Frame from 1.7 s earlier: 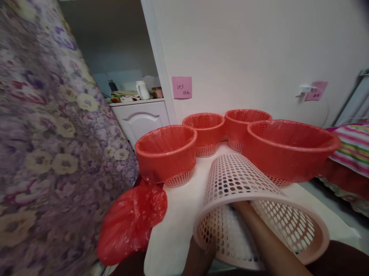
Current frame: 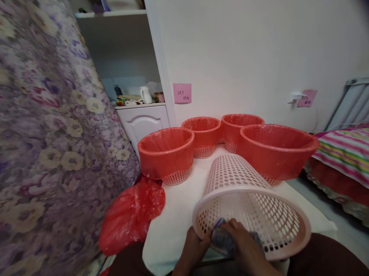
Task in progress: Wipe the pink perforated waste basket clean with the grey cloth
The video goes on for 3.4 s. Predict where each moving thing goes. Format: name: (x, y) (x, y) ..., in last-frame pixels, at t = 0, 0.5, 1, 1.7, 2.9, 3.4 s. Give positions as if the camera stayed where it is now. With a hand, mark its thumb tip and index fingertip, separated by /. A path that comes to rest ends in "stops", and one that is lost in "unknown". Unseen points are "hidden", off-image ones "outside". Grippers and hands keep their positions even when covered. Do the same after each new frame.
pink perforated waste basket: (243, 201) (238, 206) (242, 205) (238, 205) (230, 197) (232, 200)
grey cloth: (225, 239) (224, 242) (224, 248) (225, 256) (219, 244) hidden
left hand: (212, 230)/(213, 226) (202, 229)/(202, 222) (208, 235)/(209, 229) (202, 230)/(206, 232) (202, 231)/(202, 227) (207, 239)/(207, 238)
right hand: (238, 250)/(218, 229) (228, 246)/(213, 235) (220, 190)/(216, 183) (236, 262)/(217, 247) (228, 251)/(210, 234) (219, 188)/(213, 181)

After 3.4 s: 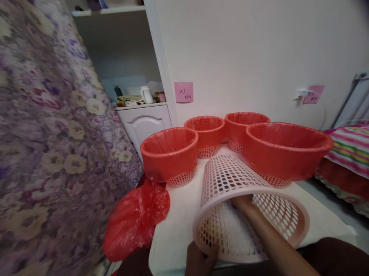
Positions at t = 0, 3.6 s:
pink perforated waste basket: (241, 202) (252, 208)
left hand: (216, 244)/(216, 243) (219, 238)/(217, 228)

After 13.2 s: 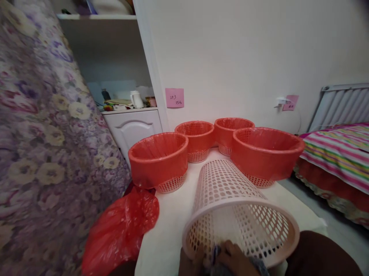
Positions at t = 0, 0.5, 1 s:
left hand: (203, 241)/(200, 235) (202, 239)/(200, 224) (205, 242)/(203, 230)

